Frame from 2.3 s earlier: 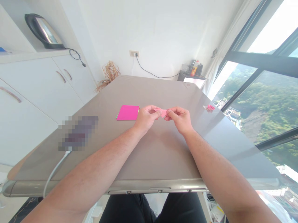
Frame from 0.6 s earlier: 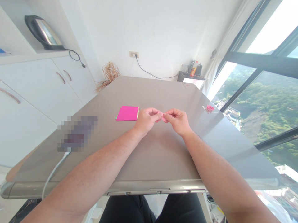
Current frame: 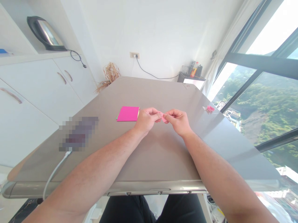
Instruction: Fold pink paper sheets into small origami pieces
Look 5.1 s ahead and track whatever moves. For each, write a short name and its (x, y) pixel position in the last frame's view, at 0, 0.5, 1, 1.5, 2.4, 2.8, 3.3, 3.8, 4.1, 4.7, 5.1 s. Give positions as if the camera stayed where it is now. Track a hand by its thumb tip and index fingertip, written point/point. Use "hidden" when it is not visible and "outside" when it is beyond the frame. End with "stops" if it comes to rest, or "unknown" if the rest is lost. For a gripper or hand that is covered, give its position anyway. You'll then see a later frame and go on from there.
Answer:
left hand: (163, 114)/(162, 116) (164, 114)/(161, 116) (162, 113)/(160, 116) (160, 113)/(159, 116) (163, 118)/(161, 120) (164, 122)/(161, 122) (162, 118)/(160, 121) (164, 120)/(164, 122) (164, 123)/(167, 118) (165, 122)/(167, 116) (165, 122)/(165, 116)
right hand: (164, 116)/(166, 119) (164, 116)/(165, 119) (164, 116)/(165, 119) (162, 116)/(163, 118) (164, 116)/(164, 120) (165, 115)/(166, 120) (163, 116)/(166, 120) (166, 115)/(167, 118) (164, 116)/(164, 113) (162, 118)/(162, 115) (162, 119)/(161, 115)

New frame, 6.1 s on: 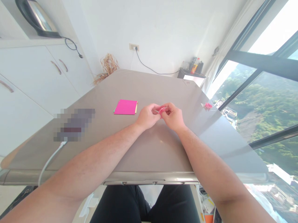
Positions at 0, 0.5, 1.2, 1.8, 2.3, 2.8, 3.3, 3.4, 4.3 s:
left hand: (165, 114)/(163, 110) (162, 112)/(159, 109) (159, 111)/(159, 111) (163, 108)/(158, 114) (164, 108)/(161, 116) (163, 109)/(163, 112) (166, 108)/(167, 103) (165, 108)/(166, 102) (163, 107)/(163, 101)
right hand: (163, 111)/(161, 110) (163, 110)/(163, 110) (164, 109)/(163, 108) (163, 107)/(164, 111) (165, 106)/(165, 110) (167, 104)/(166, 107) (167, 106)/(167, 106) (168, 107)/(166, 106) (166, 108)/(162, 106)

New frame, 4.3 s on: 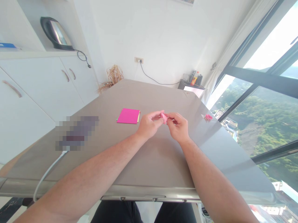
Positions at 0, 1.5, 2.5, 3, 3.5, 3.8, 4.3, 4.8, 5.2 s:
left hand: (165, 118)/(165, 112) (164, 116)/(162, 110) (165, 119)/(167, 119) (165, 118)/(164, 118) (165, 121)/(162, 123) (167, 123)/(163, 124) (166, 124)/(164, 126) (164, 121)/(162, 124) (164, 123)/(161, 126)
right hand: (169, 119)/(164, 117) (165, 118)/(166, 116) (165, 119)/(165, 119) (164, 119)/(164, 120) (166, 119)/(166, 121) stops

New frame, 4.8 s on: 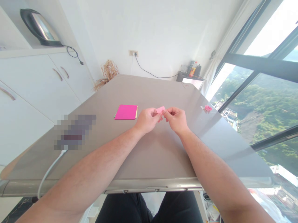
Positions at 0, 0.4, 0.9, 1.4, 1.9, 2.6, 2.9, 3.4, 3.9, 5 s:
left hand: (162, 115)/(160, 118) (162, 117)/(160, 120) (161, 112)/(160, 112) (161, 113)/(158, 108) (163, 113)/(159, 113) (162, 114)/(160, 113) (162, 112)/(158, 113) (163, 113)/(161, 111) (161, 111)/(158, 110) (163, 113)/(164, 113)
right hand: (163, 111)/(165, 116) (163, 112)/(165, 115) (162, 114)/(166, 118) (163, 111)/(163, 110) (162, 113)/(165, 114) (166, 115)/(165, 113) (164, 114)/(163, 115) (161, 113)/(162, 114) (164, 111)/(164, 113) (163, 112)/(165, 113)

